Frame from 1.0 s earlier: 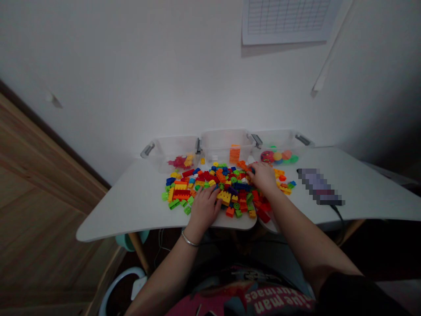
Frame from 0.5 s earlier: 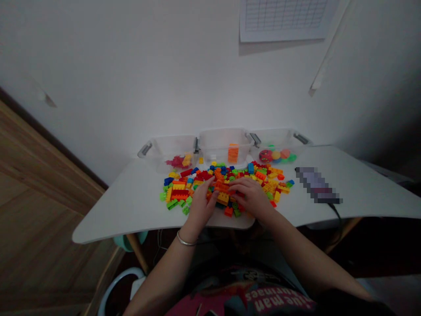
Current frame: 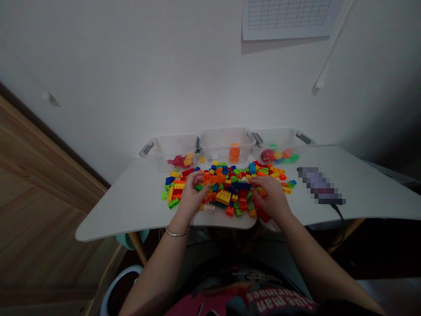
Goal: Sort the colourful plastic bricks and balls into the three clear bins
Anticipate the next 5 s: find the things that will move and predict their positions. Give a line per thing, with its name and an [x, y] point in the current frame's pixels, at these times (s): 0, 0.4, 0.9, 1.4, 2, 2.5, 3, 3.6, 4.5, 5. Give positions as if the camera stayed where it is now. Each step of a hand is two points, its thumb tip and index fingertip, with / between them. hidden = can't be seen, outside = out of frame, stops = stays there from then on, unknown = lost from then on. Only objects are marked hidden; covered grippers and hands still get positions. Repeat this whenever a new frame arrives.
orange wheeled brick base: [212, 179] [164, 148] [174, 152] hidden hidden hidden hidden hidden hidden hidden
long yellow brick: hidden hidden hidden hidden [267, 187] [264, 188] [271, 183] [239, 187] [169, 147] [178, 150]
left hand: [209, 183]/[203, 174] [168, 155]/[156, 151] [170, 152]/[169, 153] [180, 159]/[181, 153] [219, 199]/[222, 188] [217, 199]/[218, 191] [218, 195]/[219, 184] [237, 194]/[235, 186] [168, 150]/[164, 144] [174, 154]/[170, 146]
right hand: [252, 189]/[248, 183] [271, 187]/[266, 183] [271, 186]/[267, 182] [271, 186]/[267, 182] [265, 190]/[265, 181] [261, 192]/[262, 181] [262, 185]/[268, 174] [238, 194]/[240, 178] [267, 187]/[265, 181] [267, 188]/[265, 182]

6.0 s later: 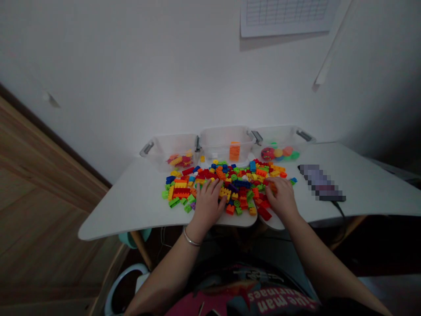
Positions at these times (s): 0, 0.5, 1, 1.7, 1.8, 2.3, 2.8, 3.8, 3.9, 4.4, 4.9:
dark blue flat brick: [241, 183] [241, 183] [240, 183] [245, 181] [244, 181] [228, 191] [193, 174] [160, 151] [159, 152] [162, 164] [162, 164]
left hand: [224, 195]/[224, 181] [227, 199]/[226, 188] [227, 201]/[227, 187] [227, 200]/[226, 186] [226, 200]/[223, 182] [223, 199]/[224, 187] [191, 181]/[186, 174] [163, 153]/[155, 151] [163, 153]/[157, 151] [194, 168]/[188, 156] [222, 181]/[226, 175]
right hand: [267, 186]/[265, 181] [261, 188]/[259, 182] [250, 188]/[248, 185] [255, 186]/[253, 187] [255, 186]/[252, 188] [240, 196]/[238, 198] [229, 208]/[224, 199] stops

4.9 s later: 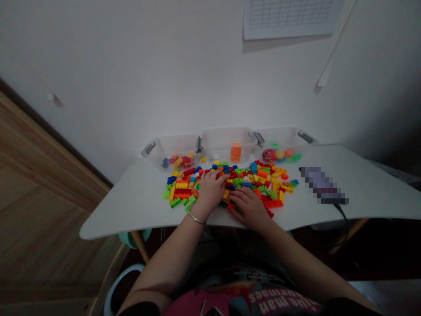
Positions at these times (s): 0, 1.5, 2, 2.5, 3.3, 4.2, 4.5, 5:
orange brick piece: [222, 176] [166, 148] [172, 158] [169, 160] [169, 160] [169, 160] [169, 160] hidden
blue wheeled brick base: [222, 169] [222, 169] [222, 169] [222, 169] [222, 170] [220, 168] [216, 160] [177, 140]
left hand: [223, 182]/[228, 176] [171, 155]/[172, 154] [175, 158]/[169, 151] [199, 165]/[198, 154] [214, 173]/[215, 169] [215, 169]/[214, 164] [209, 162]/[206, 156] [174, 144]/[171, 147]

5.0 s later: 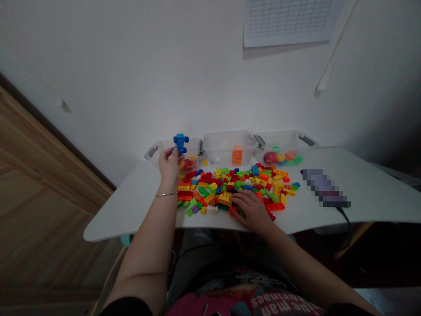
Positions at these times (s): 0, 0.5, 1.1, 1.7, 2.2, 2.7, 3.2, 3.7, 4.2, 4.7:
blue wheeled brick base: [180, 144] [176, 156] [173, 167] stops
lime green wheeled brick base: [223, 172] [223, 172] [223, 172] [223, 172] [223, 172] [225, 172] [225, 171] [223, 165] [186, 147] [173, 148]

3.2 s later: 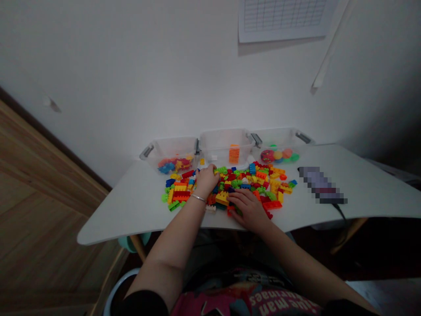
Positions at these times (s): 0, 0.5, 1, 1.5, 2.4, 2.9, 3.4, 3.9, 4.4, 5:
lime green wheeled brick base: [221, 170] [219, 164] [180, 147] [168, 147] [176, 161] stops
small lime green flat brick: hidden hidden hidden hidden hidden hidden hidden [242, 194] [241, 192] [228, 199]
left hand: [217, 173]/[215, 170] [216, 170]/[217, 163] [183, 155]/[175, 149] [170, 152]/[164, 149] [182, 160]/[177, 149] [228, 202]/[230, 188] [229, 203]/[228, 189] [232, 204]/[228, 190] [232, 205]/[228, 189] [229, 201]/[231, 194]
right hand: [231, 208]/[226, 200] [231, 208]/[226, 200] [231, 208]/[226, 200] [231, 208]/[226, 200] [231, 208]/[225, 199] [233, 204]/[228, 196] [234, 202]/[231, 191] [238, 198]/[239, 194] [240, 194]/[241, 189] [233, 201]/[230, 197]

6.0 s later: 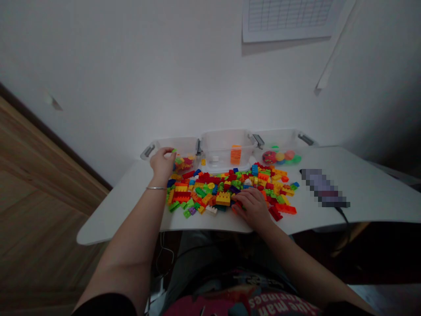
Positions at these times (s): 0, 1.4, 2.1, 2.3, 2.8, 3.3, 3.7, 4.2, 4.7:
thin lime green brick: hidden [229, 177] [220, 176] [205, 164] [169, 150] hidden hidden hidden hidden
left hand: [174, 153]/[173, 151] [224, 181]/[231, 177] [220, 177]/[225, 172] [204, 166]/[208, 160] [172, 153]/[170, 147] unknown
right hand: [233, 204]/[231, 199] [233, 203]/[233, 199] [233, 203]/[233, 198] [234, 203]/[233, 199] [234, 202]/[232, 198] [235, 202]/[232, 198] [237, 200]/[233, 197] [241, 198]/[237, 192] [245, 192]/[245, 184]

